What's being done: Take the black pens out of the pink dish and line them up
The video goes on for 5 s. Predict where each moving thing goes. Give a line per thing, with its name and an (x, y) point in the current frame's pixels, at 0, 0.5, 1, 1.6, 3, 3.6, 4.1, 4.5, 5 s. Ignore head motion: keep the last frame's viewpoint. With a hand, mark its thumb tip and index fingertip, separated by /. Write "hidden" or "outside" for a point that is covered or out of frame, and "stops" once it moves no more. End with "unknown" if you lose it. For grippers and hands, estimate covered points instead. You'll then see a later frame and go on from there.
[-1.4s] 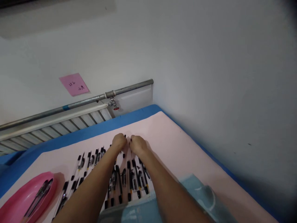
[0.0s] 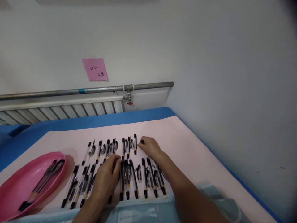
clear pen barrel with black ends: hidden hidden hidden hidden (40, 173) (78, 158) (145, 168) (142, 164) (134, 165)
clear pen cap with black clip: hidden hidden hidden hidden (42, 169) (82, 146) (147, 161) (144, 158) hidden
left hand: (119, 160)/(121, 159) (117, 160)/(120, 160) (118, 160)/(119, 162) (118, 161)/(120, 163) (47, 174)/(42, 177) (77, 162)/(78, 164) (146, 169)/(148, 157) (143, 166)/(145, 154) (137, 166)/(140, 168)
right hand: (139, 144)/(140, 144) (142, 142)/(140, 135) (140, 148)/(137, 142) (139, 147)/(137, 144) (139, 159)/(137, 157) (139, 160)/(136, 160) (150, 151)/(144, 156) (147, 147)/(141, 150) (140, 152)/(142, 158)

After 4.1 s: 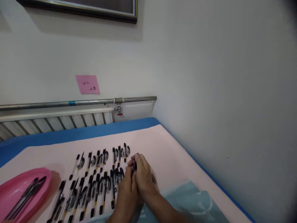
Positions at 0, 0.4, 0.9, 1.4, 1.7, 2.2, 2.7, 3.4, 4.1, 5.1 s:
clear pen barrel with black ends: (133, 170) (131, 169) (124, 170) (124, 171) (126, 171) (125, 169) (124, 170) (124, 169) (127, 171) (118, 164)
thin black ink refill: hidden hidden hidden hidden hidden hidden hidden hidden (130, 160) (123, 153)
left hand: (134, 170)/(136, 161) (132, 169)/(133, 160) (126, 169)/(129, 172) (127, 169)/(129, 173) (126, 166)/(130, 173) (126, 167)/(129, 174) (126, 167)/(128, 174) (126, 166)/(128, 174) (128, 168)/(128, 177) (126, 162)/(119, 170)
right hand: (137, 154)/(132, 160) (135, 152)/(130, 155) (129, 156)/(131, 161) (127, 158)/(130, 161) (127, 156)/(126, 157) (127, 157)/(126, 158) (127, 156)/(128, 158) (126, 157)/(126, 159) (132, 152)/(133, 155) (125, 147)/(126, 148)

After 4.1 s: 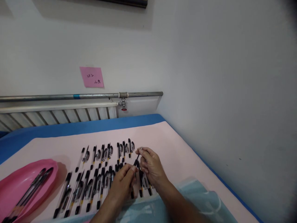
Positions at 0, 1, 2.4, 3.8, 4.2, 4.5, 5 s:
clear pen barrel with black ends: (134, 167) (125, 159) hidden (138, 146) stops
thin black ink refill: (138, 157) (130, 149) (142, 144) (139, 145) stops
left hand: (136, 165)/(136, 174) (134, 159)/(126, 166) unknown
right hand: (140, 149)/(140, 151) (132, 143)/(133, 144) (146, 145)/(144, 145) (146, 147)/(141, 143) (145, 147)/(142, 145) (144, 147)/(141, 145) (143, 148)/(139, 145)

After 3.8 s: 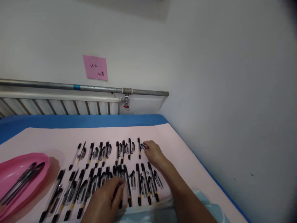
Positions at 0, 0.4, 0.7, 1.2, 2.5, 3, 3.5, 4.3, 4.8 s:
clear pen barrel with black ends: hidden hidden hidden hidden (13, 181) (72, 159) (156, 164) (142, 165) (140, 167)
clear pen cap with black clip: hidden hidden hidden hidden (20, 172) (80, 145) (160, 156) (165, 149) (155, 157)
left hand: (122, 184)/(125, 188) (122, 187)/(124, 192) (122, 188)/(125, 193) (122, 188)/(125, 193) (18, 189)/(14, 190) (70, 162)/(73, 161) (158, 167)/(158, 161) (148, 168)/(147, 170) (144, 167)/(142, 171)
right hand: (147, 150)/(142, 144) (147, 149)/(143, 147) (145, 149)/(142, 147) (145, 150)/(139, 147) (144, 153)/(140, 150) (147, 155)/(141, 154) (162, 149)/(154, 156) (157, 146)/(158, 148) (143, 154)/(144, 158)

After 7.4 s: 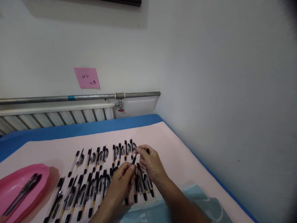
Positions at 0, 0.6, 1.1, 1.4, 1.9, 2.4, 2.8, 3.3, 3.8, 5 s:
clear pen barrel with black ends: (132, 164) (129, 164) (131, 166) (128, 152) (140, 144) (137, 147) stops
thin black ink refill: (136, 154) (133, 156) (147, 144) (150, 143) (151, 144) (144, 146) (139, 148) stops
clear pen cap with black clip: (148, 151) (145, 152) (163, 139) (165, 138) (162, 136) (151, 136) (147, 138) (145, 140) (142, 144) (140, 148)
left hand: (135, 163)/(135, 170) (133, 162)/(132, 168) (135, 166)/(132, 174) (133, 152)/(132, 157) (143, 137)/(140, 137) (140, 143)/(136, 145) (124, 179)/(125, 176) unknown
right hand: (137, 147)/(138, 150) (135, 152)/(137, 153) (155, 136)/(158, 138) (158, 136)/(160, 137) (157, 136)/(158, 137) (149, 137)/(149, 138) (146, 139)/(144, 140) (143, 141)/(141, 142) (143, 140)/(141, 142) (116, 171)/(116, 169)

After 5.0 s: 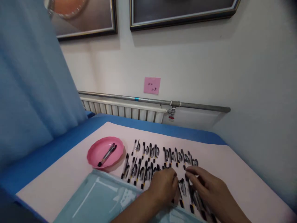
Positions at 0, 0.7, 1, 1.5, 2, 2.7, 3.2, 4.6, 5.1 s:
black pen with clear barrel: (107, 154) (109, 150) (109, 147) (191, 174) (189, 185) (187, 183) stops
clear pen cap with black clip: (112, 146) (113, 146) (114, 143) (196, 169) (193, 180) (218, 176) (202, 179) stops
left hand: (177, 177)/(179, 179) (112, 151)/(108, 156) (112, 148)/(110, 152) unknown
right hand: (190, 173)/(186, 172) (208, 175)/(202, 173) (205, 176)/(200, 174) (218, 175)/(204, 174) (203, 170)/(194, 174) (216, 170)/(214, 170) (199, 173)/(201, 179) (198, 173)/(197, 174) (198, 173)/(200, 177)

